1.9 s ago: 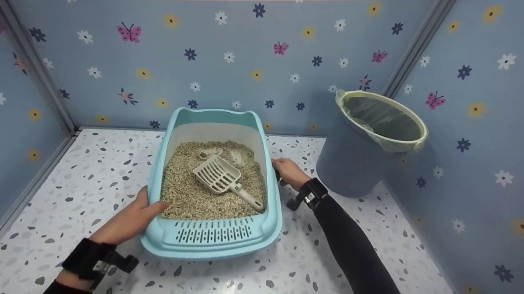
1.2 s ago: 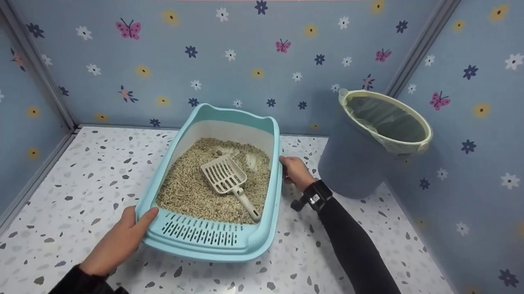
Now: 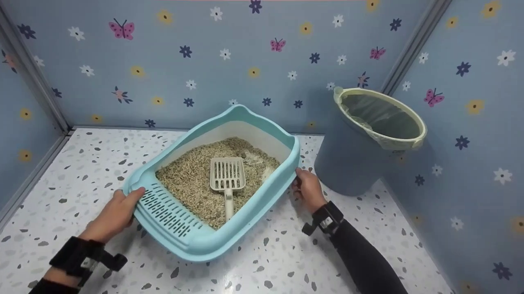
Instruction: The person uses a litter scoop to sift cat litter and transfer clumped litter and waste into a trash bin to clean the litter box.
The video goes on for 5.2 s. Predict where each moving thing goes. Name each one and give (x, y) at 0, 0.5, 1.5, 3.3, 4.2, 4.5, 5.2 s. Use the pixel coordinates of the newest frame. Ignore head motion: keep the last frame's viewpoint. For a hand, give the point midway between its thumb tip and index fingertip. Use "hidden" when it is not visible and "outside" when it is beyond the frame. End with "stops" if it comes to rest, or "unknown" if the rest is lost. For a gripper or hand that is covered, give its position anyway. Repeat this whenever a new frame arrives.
light blue litter box: (215, 184) (218, 182) stops
left hand: (139, 189) (151, 194) (155, 195) (152, 177) (163, 176) stops

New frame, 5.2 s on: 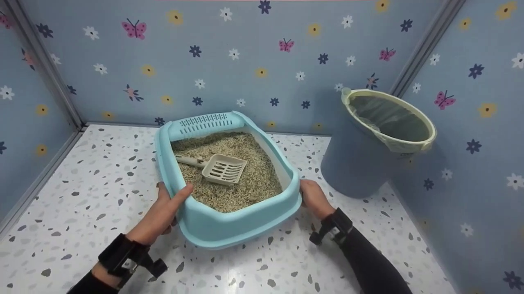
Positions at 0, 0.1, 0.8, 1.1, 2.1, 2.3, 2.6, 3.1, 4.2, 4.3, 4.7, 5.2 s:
beige slotted litter scoop: (219, 168) (219, 168) (219, 168) (219, 168) (219, 168) (219, 168) (207, 165) (225, 172) (220, 131) (219, 129) (216, 132) (211, 135)
left hand: (173, 174) (173, 176) (166, 162) stops

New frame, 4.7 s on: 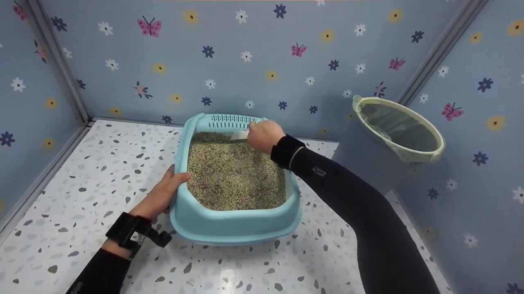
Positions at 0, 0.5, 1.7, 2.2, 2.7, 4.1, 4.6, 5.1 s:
beige slotted litter scoop: (242, 136) (237, 138) (251, 146) (241, 155) (228, 157) (206, 164) (216, 152) (234, 139)
left hand: (179, 160) (179, 161) (182, 166) (180, 172) (177, 172) (178, 173) (179, 172) (180, 169)
right hand: (254, 135) (248, 142) (256, 144) (246, 154) (231, 157) (227, 156) (239, 151) (253, 145)

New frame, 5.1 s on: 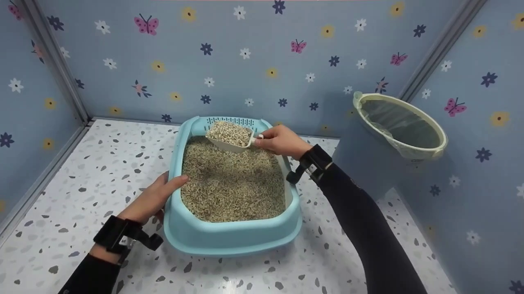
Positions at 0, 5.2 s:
beige slotted litter scoop: (233, 137) (263, 161)
right hand: (252, 143) (279, 162)

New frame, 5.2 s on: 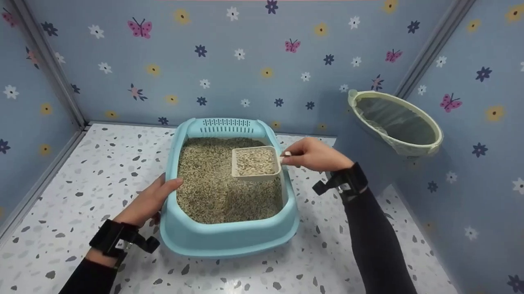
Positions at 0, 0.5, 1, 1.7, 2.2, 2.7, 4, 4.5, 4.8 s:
beige slotted litter scoop: (259, 162) (253, 164) (243, 169) (245, 169) (249, 169) (259, 166) (251, 166) (251, 171) (265, 159)

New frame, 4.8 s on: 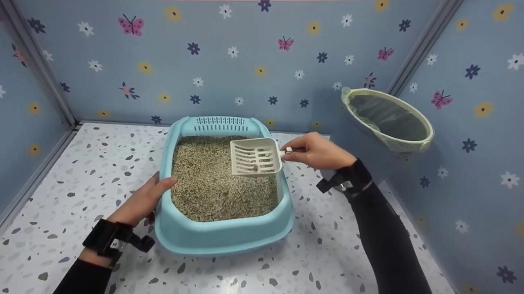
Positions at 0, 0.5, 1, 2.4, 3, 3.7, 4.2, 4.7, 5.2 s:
beige slotted litter scoop: (260, 156) (330, 97) (383, 90) (350, 85) (248, 134) (227, 162) stops
left hand: (167, 166) (168, 167) (168, 167) (167, 167) (168, 168) (167, 168) (168, 168) (168, 168) (170, 178)
right hand: (275, 154) (344, 110) (392, 106) (364, 103) (264, 137) (241, 166) (247, 146) (273, 147) (269, 155)

